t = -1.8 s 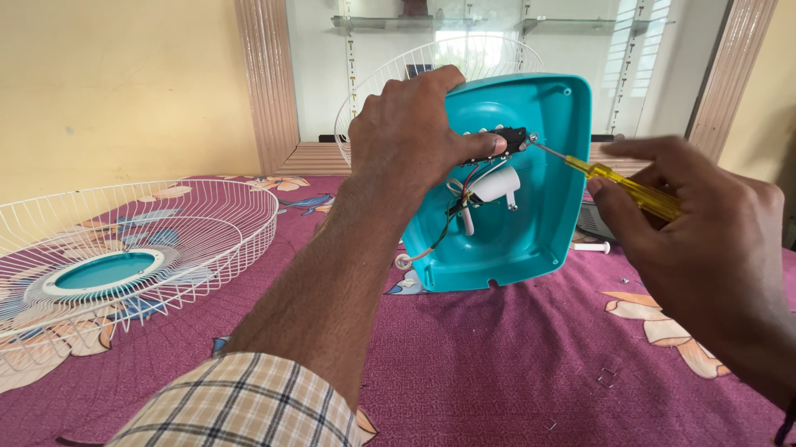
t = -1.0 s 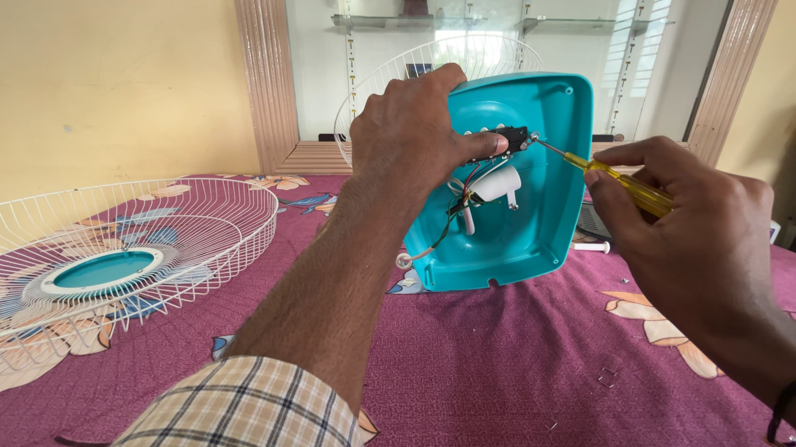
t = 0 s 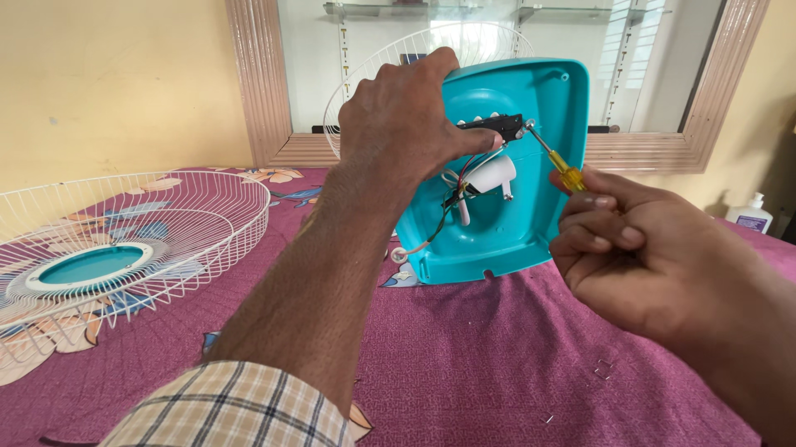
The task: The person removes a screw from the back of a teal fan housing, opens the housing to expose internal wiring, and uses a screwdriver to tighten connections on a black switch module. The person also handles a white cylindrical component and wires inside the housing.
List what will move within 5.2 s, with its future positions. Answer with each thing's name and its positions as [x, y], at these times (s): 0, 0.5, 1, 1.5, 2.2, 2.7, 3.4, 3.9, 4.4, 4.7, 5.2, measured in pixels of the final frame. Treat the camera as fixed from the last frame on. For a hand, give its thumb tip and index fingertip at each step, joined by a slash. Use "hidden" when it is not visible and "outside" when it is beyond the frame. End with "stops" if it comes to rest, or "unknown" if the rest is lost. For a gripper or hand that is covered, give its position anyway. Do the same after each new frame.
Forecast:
yellow-handled screwdriver: [568, 175] [599, 174] [610, 159] [608, 165] [574, 173] [597, 175] [596, 166] [602, 164] [601, 165] [590, 168] [585, 170]
right hand: [602, 180]/[593, 191] [622, 167]/[615, 184] [598, 166]/[599, 135] [596, 173]/[598, 148] [605, 162]/[592, 179] [617, 167]/[601, 185] [585, 173]/[594, 149] [593, 172]/[598, 150] [590, 172]/[598, 150] [578, 176]/[582, 164] [603, 160]/[596, 175]

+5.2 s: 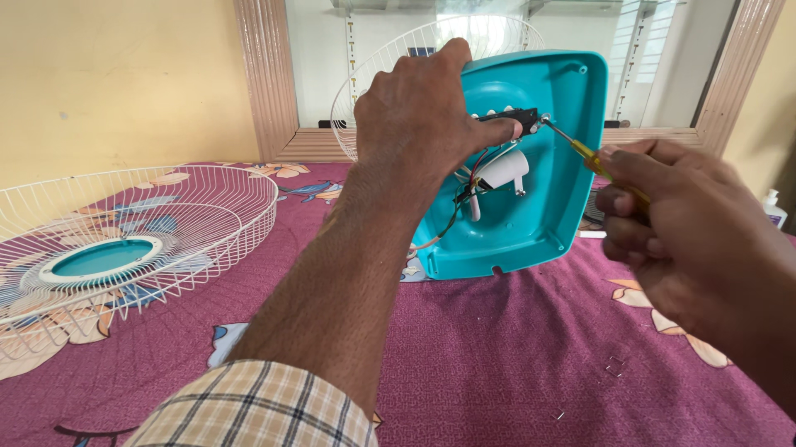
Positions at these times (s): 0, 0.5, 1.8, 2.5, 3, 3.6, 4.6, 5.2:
yellow-handled screwdriver: [597, 164] [599, 183] [619, 152] [584, 158] [583, 175] [626, 147] [597, 159] [588, 169]
right hand: [616, 153]/[608, 168] [622, 171]/[579, 185] [609, 163]/[620, 142] [595, 155]/[588, 177] [626, 176]/[610, 183] [623, 162]/[622, 143] [587, 170]/[592, 144] [603, 151]/[616, 176]

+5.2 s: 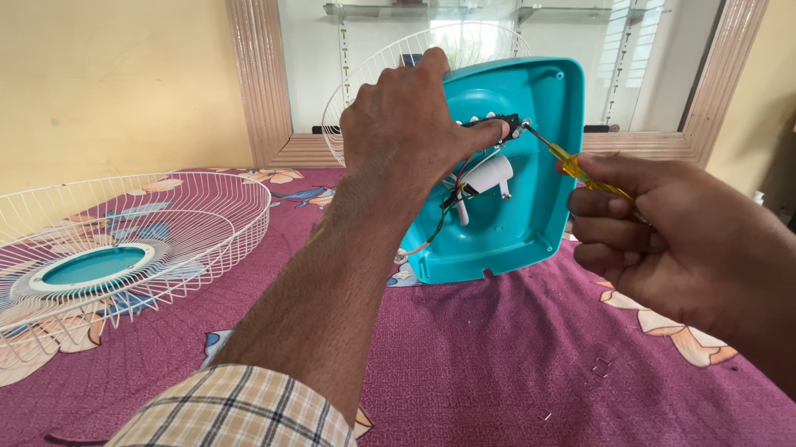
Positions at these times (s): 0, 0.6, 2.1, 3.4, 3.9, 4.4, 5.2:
yellow-handled screwdriver: [580, 173] [569, 182] [599, 156] [580, 173] [617, 147] [603, 157] [578, 152]
right hand: [594, 155]/[607, 179] [594, 176]/[602, 196] [592, 169]/[587, 146] [617, 163]/[596, 178] [605, 164]/[607, 136] [591, 174]/[589, 147] [593, 146]/[582, 155]

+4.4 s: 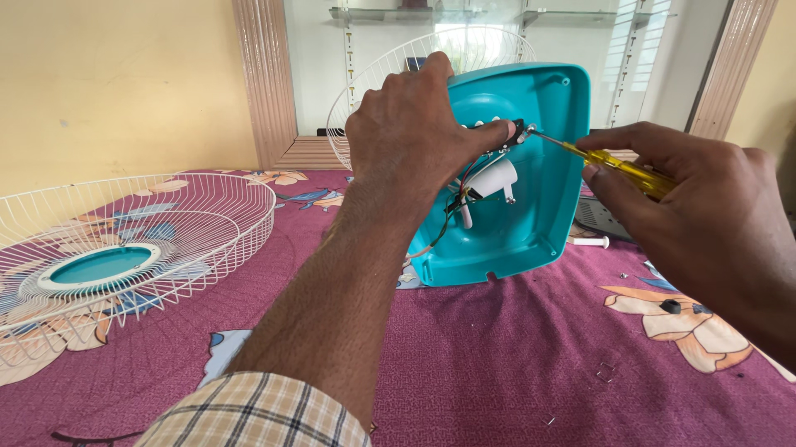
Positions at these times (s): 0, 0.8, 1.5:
yellow-handled screwdriver: [607, 160] [582, 156] [603, 181]
right hand: [595, 178]/[593, 151] [597, 149]/[586, 158] [632, 173]/[604, 190]

